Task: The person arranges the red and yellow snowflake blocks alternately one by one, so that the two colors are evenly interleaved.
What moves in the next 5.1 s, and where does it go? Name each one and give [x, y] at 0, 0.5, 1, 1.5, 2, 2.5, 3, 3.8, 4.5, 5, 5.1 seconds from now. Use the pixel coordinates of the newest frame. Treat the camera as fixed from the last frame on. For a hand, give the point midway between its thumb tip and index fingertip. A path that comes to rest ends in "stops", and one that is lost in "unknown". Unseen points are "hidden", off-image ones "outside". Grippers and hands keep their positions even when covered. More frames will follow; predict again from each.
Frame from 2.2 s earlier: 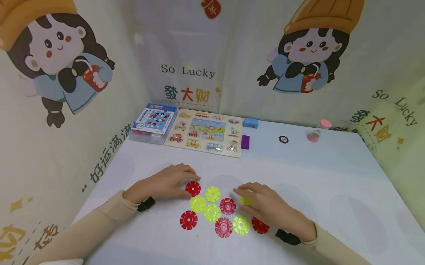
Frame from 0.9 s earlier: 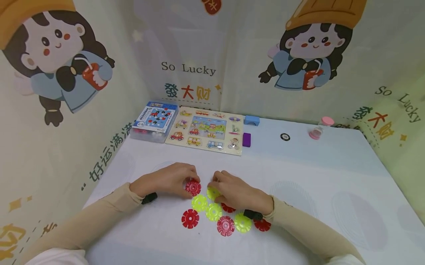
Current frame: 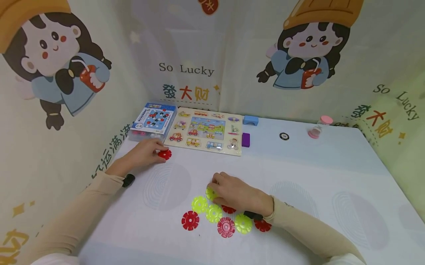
yellow snowflake block: [212, 193] [212, 185] [189, 163] [176, 156] [177, 156] stops
red snowflake block: [190, 221] [190, 221] [190, 221] [190, 221] [190, 221] [190, 221] [189, 221] [191, 225] [195, 161] [192, 158] [192, 158]
left hand: [165, 156] [165, 156] [165, 156] [165, 156] [165, 156] [176, 159] stops
right hand: [210, 200] [208, 190] [186, 168] [174, 160] [175, 159] [185, 227] [184, 229] [188, 231] [189, 166] [188, 161] [188, 160]

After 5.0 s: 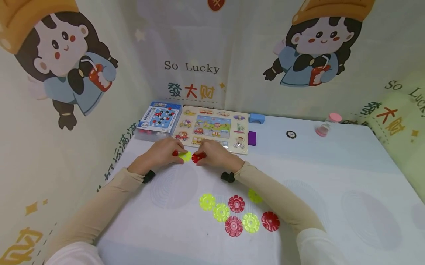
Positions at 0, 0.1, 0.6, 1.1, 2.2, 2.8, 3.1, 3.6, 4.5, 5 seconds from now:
yellow snowflake block: [207, 202] [207, 202] [207, 202] [211, 207] [215, 173] [213, 159] [214, 160] [217, 160] stops
red snowflake block: [236, 204] [236, 204] [236, 204] [236, 204] [236, 204] [236, 204] [236, 204] [237, 205] [237, 201] [229, 160]
left hand: [184, 159] [184, 160] [184, 160] [198, 163] [199, 162] [199, 163] [199, 163] [210, 164] stops
right hand: [194, 161] [194, 160] [196, 170] [208, 214] [209, 179] [208, 163] [208, 164] [232, 211] [232, 206] [225, 166]

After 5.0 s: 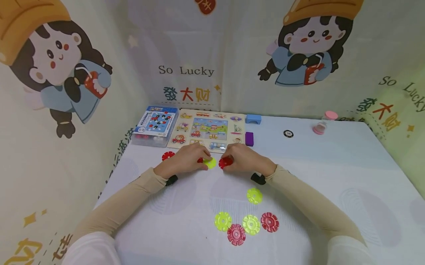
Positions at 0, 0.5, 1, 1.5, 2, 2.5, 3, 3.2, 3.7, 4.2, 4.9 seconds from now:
yellow snowflake block: [223, 221] [223, 221] [223, 221] [223, 221] [221, 222] [230, 195] [237, 164] stops
red snowflake block: [236, 234] [236, 234] [236, 234] [236, 234] [236, 234] [236, 234] [236, 234] [236, 234] [236, 234] [238, 237] [245, 208]
left hand: [209, 166] [209, 166] [216, 167] [223, 168] [223, 167] [223, 167] [224, 167] [224, 167] [231, 168] [237, 170] [237, 169]
right hand: [221, 167] [220, 166] [216, 217] [221, 229] [218, 230] [226, 200] [234, 168] [234, 168] [228, 215] [235, 247] [241, 212]

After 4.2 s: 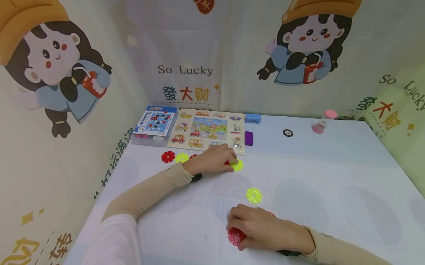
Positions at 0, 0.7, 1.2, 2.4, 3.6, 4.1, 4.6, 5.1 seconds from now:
red snowflake block: [237, 236] [243, 207] [250, 165] [251, 166] [251, 166] [251, 166] [251, 166] hidden
yellow snowflake block: [254, 195] [254, 195] [254, 195] [253, 197] [264, 167] stops
left hand: [236, 169] [236, 168] [236, 169] [254, 171] [254, 171] [255, 171] [265, 172] [265, 171]
right hand: [233, 246] [240, 211] [246, 168] [252, 205] [263, 171] [260, 199] [268, 228] [268, 230]

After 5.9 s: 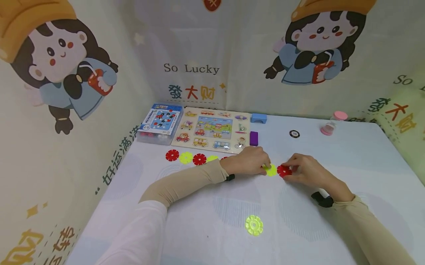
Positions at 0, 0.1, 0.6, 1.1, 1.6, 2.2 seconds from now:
yellow snowflake block: [254, 225] [254, 225] [254, 225] [253, 224] [256, 228] [295, 180]
left hand: [270, 173] [270, 173] [273, 172] [287, 176] stops
right hand: [284, 174] [284, 174] [266, 202] [251, 234] [254, 235] [293, 186]

